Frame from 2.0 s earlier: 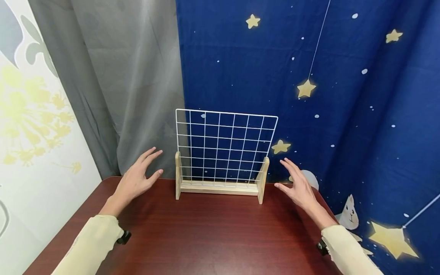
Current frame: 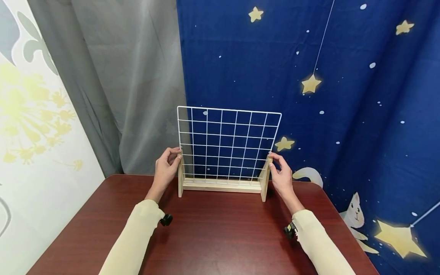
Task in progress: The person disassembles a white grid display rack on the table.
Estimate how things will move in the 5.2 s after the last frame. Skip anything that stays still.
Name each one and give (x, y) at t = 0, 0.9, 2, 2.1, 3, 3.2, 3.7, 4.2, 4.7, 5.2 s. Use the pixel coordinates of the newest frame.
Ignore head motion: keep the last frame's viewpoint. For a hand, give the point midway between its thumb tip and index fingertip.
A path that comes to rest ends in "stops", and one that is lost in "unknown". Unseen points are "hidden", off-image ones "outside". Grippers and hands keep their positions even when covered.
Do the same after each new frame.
left hand: (176, 154) (177, 156) (169, 166) stops
right hand: (266, 160) (266, 160) (264, 163) (264, 163) (252, 164) (241, 162) (216, 157) (208, 150) (209, 146) (210, 144)

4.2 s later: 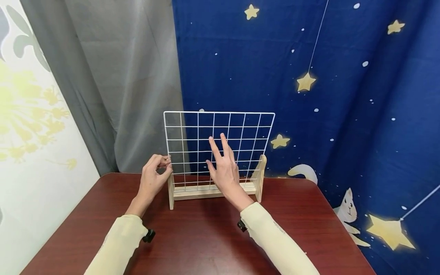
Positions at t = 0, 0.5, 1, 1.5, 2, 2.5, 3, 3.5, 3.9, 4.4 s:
white wire grid panel: (218, 151) (218, 151) (219, 151) (219, 151) (219, 151) (220, 142) (219, 139) (217, 134) (218, 127) (220, 118)
right hand: (205, 149) (205, 145) (206, 143) (206, 143) (206, 144) (207, 134) (206, 132) (205, 127) (206, 119) (206, 109)

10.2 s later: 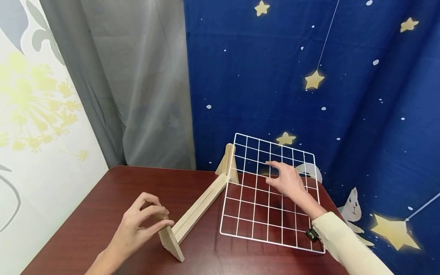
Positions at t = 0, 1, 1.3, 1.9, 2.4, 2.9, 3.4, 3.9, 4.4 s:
white wire grid panel: (272, 186) (268, 195) (263, 199) (261, 209) (258, 209) (256, 207) (254, 207) stops
wooden rack stand: (203, 205) (196, 203) (194, 202) (193, 198) stops
left hand: (166, 220) (182, 238) (183, 236) (181, 227) (177, 224) (176, 224) (176, 225) (176, 225) (175, 221)
right hand: (263, 171) (255, 181) (252, 185) (248, 194) (245, 195) (243, 194) stops

